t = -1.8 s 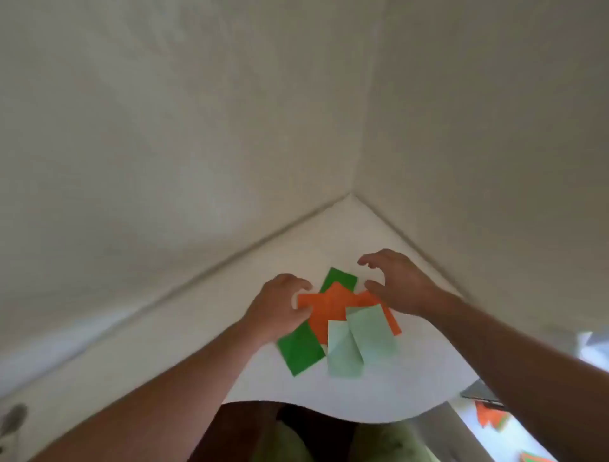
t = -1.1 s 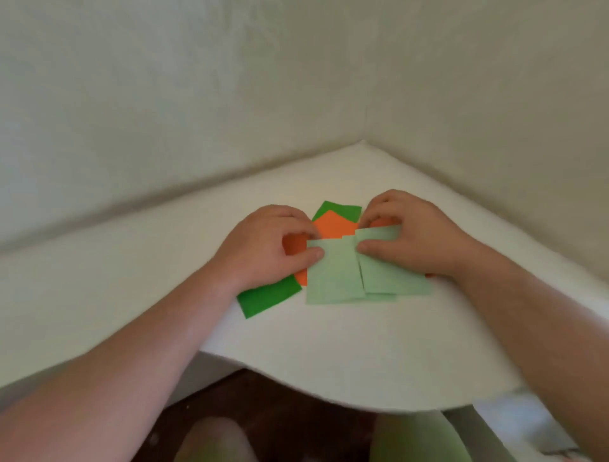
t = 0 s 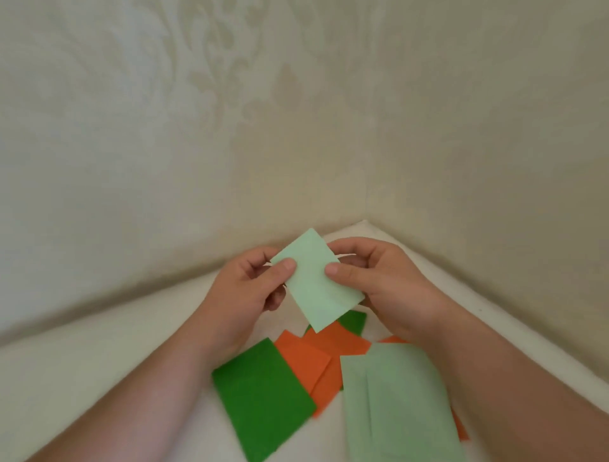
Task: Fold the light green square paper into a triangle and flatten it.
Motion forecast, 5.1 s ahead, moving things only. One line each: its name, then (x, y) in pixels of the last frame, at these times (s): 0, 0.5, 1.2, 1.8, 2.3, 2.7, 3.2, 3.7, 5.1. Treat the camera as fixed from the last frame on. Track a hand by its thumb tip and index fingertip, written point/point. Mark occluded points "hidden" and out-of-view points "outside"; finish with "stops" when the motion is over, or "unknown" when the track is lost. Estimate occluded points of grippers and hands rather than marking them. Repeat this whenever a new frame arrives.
light green paper sheet: (317, 279) (321, 268) (298, 270) (295, 266) (294, 269) (298, 270) (293, 268) (302, 269) (294, 264)
left hand: (298, 264)/(300, 264) (309, 281)/(313, 261) (297, 268)/(299, 250) (295, 262)/(304, 252) (292, 255)/(303, 246) (291, 256)/(297, 245) (293, 260)/(298, 246) (297, 266)/(299, 235) (290, 271)/(288, 229)
right hand: (328, 270)/(321, 254) (337, 262)/(330, 256) (329, 274)/(321, 266) (318, 296)/(313, 281) (315, 296)/(306, 282) (313, 303)/(304, 288) (312, 306)/(309, 286) (333, 266)/(338, 263) (324, 282)/(318, 271)

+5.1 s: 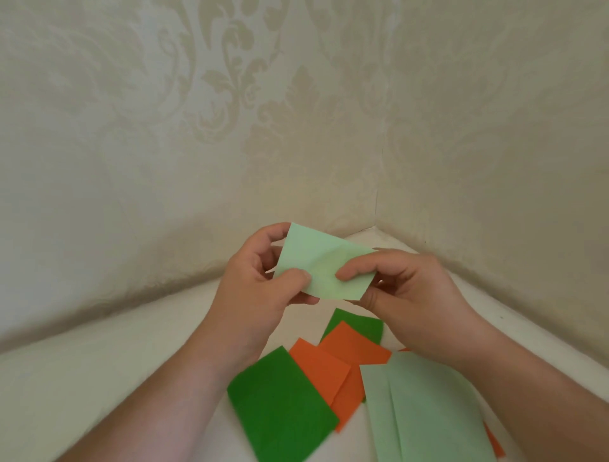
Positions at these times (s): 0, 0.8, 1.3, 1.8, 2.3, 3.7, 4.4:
light green paper sheet: (324, 265) (334, 282) (335, 288) (339, 292) (339, 300) (339, 310) (342, 317)
left hand: (307, 275)/(306, 231) (337, 297)/(337, 245) (329, 286)/(341, 259) (334, 278)/(341, 257) (323, 283)/(326, 278) (327, 291)/(332, 298) (332, 297)/(338, 304)
right hand: (345, 287)/(340, 274) (344, 290)/(352, 281) (344, 286)/(354, 273) (338, 286)/(351, 250) (345, 278)/(351, 238) (352, 273)/(357, 289) (364, 259)/(366, 273)

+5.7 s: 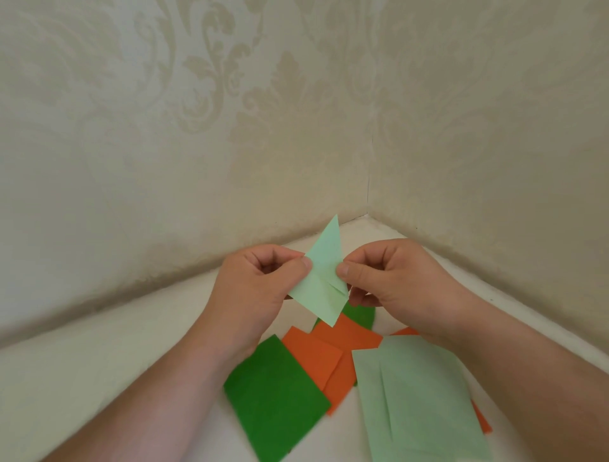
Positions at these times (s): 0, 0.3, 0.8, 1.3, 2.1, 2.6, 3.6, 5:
light green paper sheet: (323, 276) (318, 273) (315, 264) (327, 270) (321, 271) (328, 248) (334, 246) (335, 274)
left hand: (307, 261)/(314, 266) (301, 259)/(306, 264) (297, 254)/(302, 258) (308, 266)/(312, 271) (309, 252)/(313, 240) (307, 259)/(311, 244) (316, 261)/(311, 248) (321, 271)/(328, 266)
right hand: (337, 267)/(338, 282) (336, 276)/(339, 287) (337, 278)/(340, 285) (349, 254)/(349, 261) (351, 273)/(339, 268) (345, 255)/(337, 230) (342, 251)/(351, 244) (330, 271)/(331, 274)

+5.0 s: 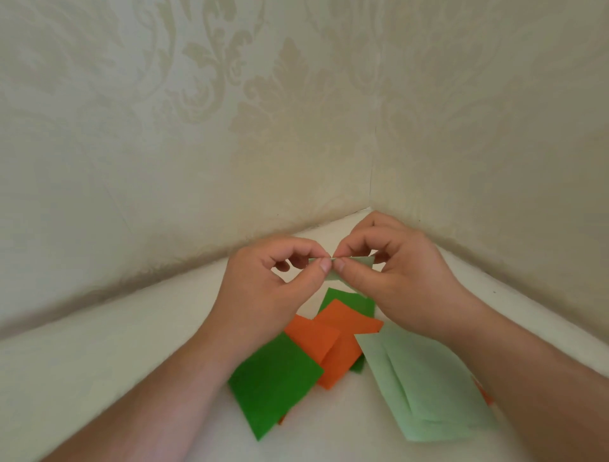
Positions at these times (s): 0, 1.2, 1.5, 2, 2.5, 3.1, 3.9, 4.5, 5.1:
light green paper sheet: (338, 265) (330, 259) (340, 262) (329, 262) (332, 254) (318, 248) (327, 243) (331, 224) (327, 229)
left hand: (324, 262)/(331, 257) (338, 289)/(342, 252) (338, 293)/(340, 252) (308, 239)/(312, 234) (325, 255)/(325, 245) (302, 250)/(311, 221) (291, 265)/(319, 230) (321, 253)/(319, 242) (322, 252)/(308, 233)
right hand: (332, 262)/(334, 265) (359, 223)/(345, 198) (354, 243)/(348, 231) (339, 261)/(341, 251) (343, 244)/(365, 242) (366, 261)/(328, 259) (341, 281)/(335, 268) (339, 252)/(337, 251) (342, 252)/(366, 237)

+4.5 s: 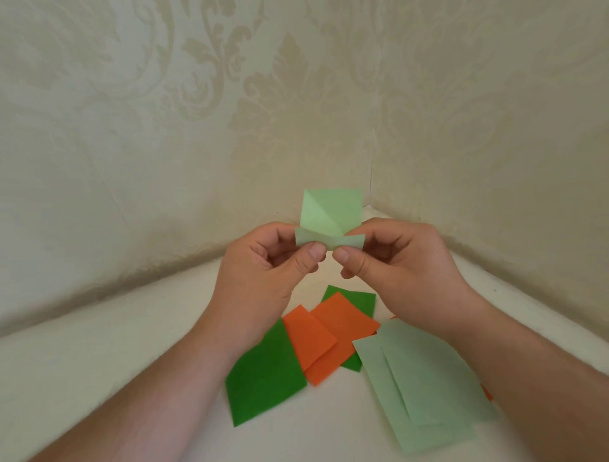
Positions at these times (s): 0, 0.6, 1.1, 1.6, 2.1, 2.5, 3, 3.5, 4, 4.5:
light green paper sheet: (330, 221) (327, 226) (324, 224) (326, 225) (328, 225) (327, 228) (323, 232) (329, 269) (340, 256) (353, 274)
left hand: (321, 250)/(319, 239) (322, 250)/(307, 230) (317, 256)/(317, 238) (321, 258)/(331, 264) (323, 253)/(313, 272) (326, 254)/(311, 275) (304, 246)/(302, 240) (312, 249)/(302, 230) (332, 279)/(329, 240) (331, 260)/(331, 252)
right hand: (338, 249)/(337, 248) (342, 249)/(366, 234) (328, 262)/(325, 247) (334, 261)/(330, 267) (340, 254)/(339, 264) (340, 255)/(351, 268) (331, 290)/(331, 286) (349, 242)/(340, 215) (349, 246)/(340, 239) (358, 255)/(341, 256)

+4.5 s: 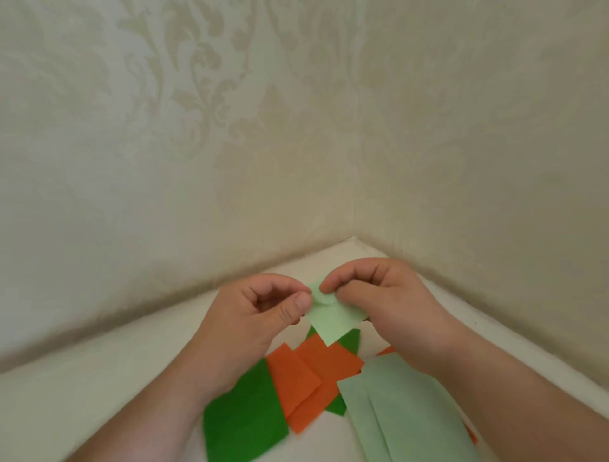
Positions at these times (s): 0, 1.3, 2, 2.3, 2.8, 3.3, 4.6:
light green paper sheet: (334, 312) (330, 311) (327, 319) (324, 326) (319, 329) (319, 331) (323, 338)
right hand: (339, 291)/(322, 293) (317, 291)/(331, 302) (316, 296)/(328, 269) (314, 298)/(312, 298) (318, 297)/(318, 314) (330, 290)/(311, 314) (322, 306)/(326, 323)

